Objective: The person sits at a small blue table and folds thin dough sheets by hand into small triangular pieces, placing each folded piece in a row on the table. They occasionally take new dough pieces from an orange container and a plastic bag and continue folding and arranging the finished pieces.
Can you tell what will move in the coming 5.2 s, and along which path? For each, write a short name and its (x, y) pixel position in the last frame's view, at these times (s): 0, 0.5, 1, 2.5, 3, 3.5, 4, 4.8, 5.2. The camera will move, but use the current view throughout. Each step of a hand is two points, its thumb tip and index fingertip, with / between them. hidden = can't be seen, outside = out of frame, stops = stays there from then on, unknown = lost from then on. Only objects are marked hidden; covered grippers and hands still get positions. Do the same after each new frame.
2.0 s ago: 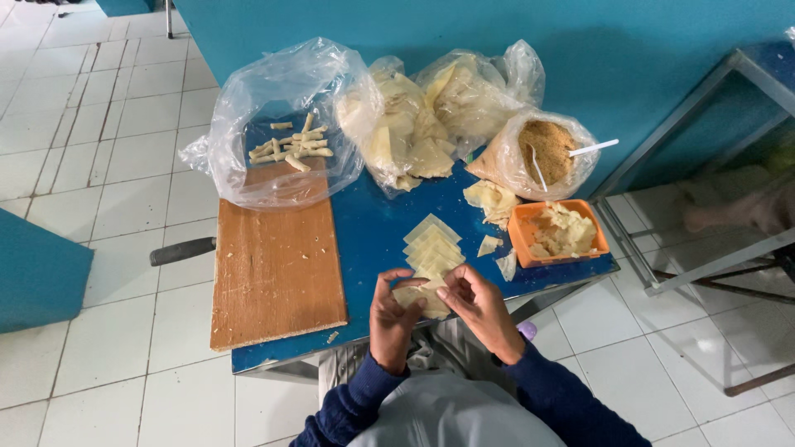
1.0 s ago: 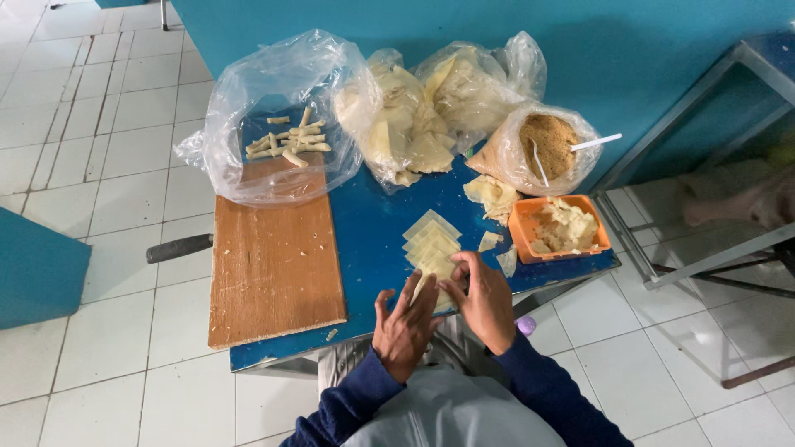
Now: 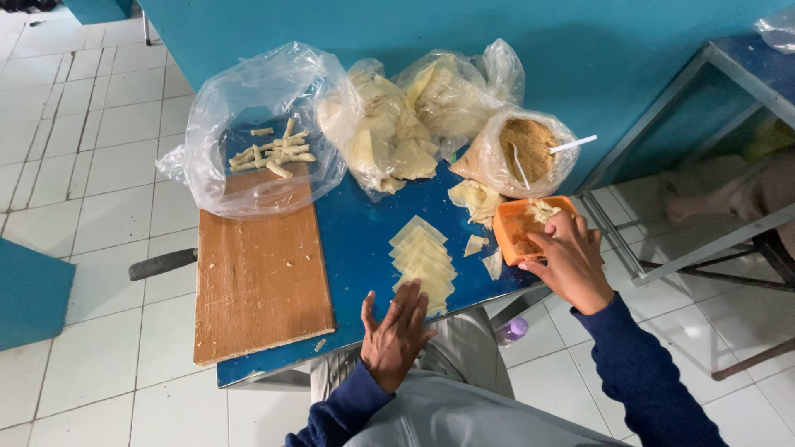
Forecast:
left hand: (432, 333)/(424, 294) (429, 331)/(423, 292) (428, 328)/(424, 295) (431, 331)/(430, 293) (431, 330)/(430, 294) (431, 329)/(421, 297) (431, 326)/(420, 286) (424, 309)/(415, 271) (418, 302)/(413, 273)
right hand: (525, 268)/(532, 243) (513, 267)/(522, 251) (513, 265)/(524, 243) (509, 263)/(521, 252) (506, 257)/(514, 236) (467, 294)/(434, 272) (473, 284)/(441, 265) (464, 280)/(423, 257) (506, 264)/(494, 234)

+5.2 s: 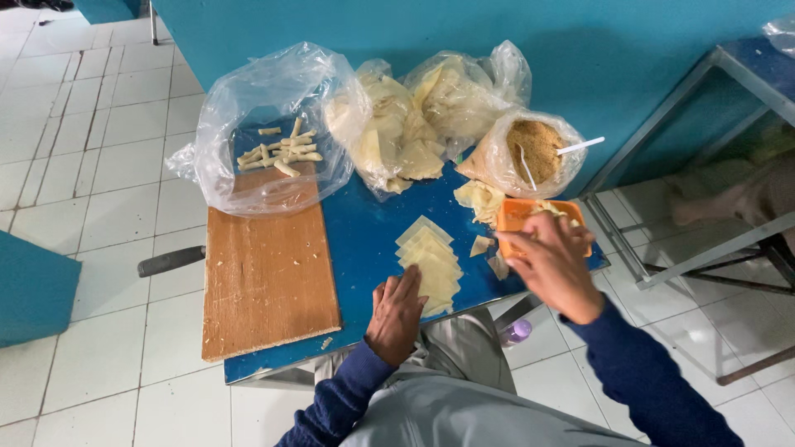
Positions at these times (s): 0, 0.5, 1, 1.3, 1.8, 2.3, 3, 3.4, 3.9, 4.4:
left hand: (422, 302)/(418, 273) (421, 301)/(417, 273) (420, 297)/(415, 272) (413, 293)/(412, 267) (414, 290)/(413, 265) (420, 284)/(414, 265) (427, 284)/(414, 268) stops
right hand: (511, 265)/(500, 235) (551, 262)/(552, 251) (550, 265)/(550, 242) (475, 283)/(444, 254) (463, 258)/(443, 238) (457, 266)/(421, 241) (453, 246)/(415, 222) (449, 243)/(413, 220) (452, 232)/(428, 211) (454, 229)/(424, 202)

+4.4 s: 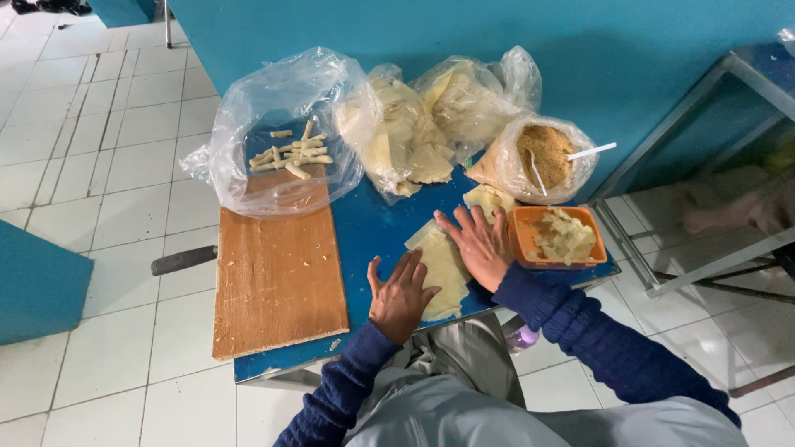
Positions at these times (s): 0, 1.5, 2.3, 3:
white plastic spoon: (537, 173) (539, 162) (561, 182) (560, 185)
left hand: (437, 287)/(423, 270) (424, 278)/(416, 266) (419, 304)/(403, 293) (419, 307)/(409, 300)
right hand: (463, 233)/(432, 206) (552, 180)/(553, 167) (584, 195)/(575, 184) (581, 199)/(573, 188)

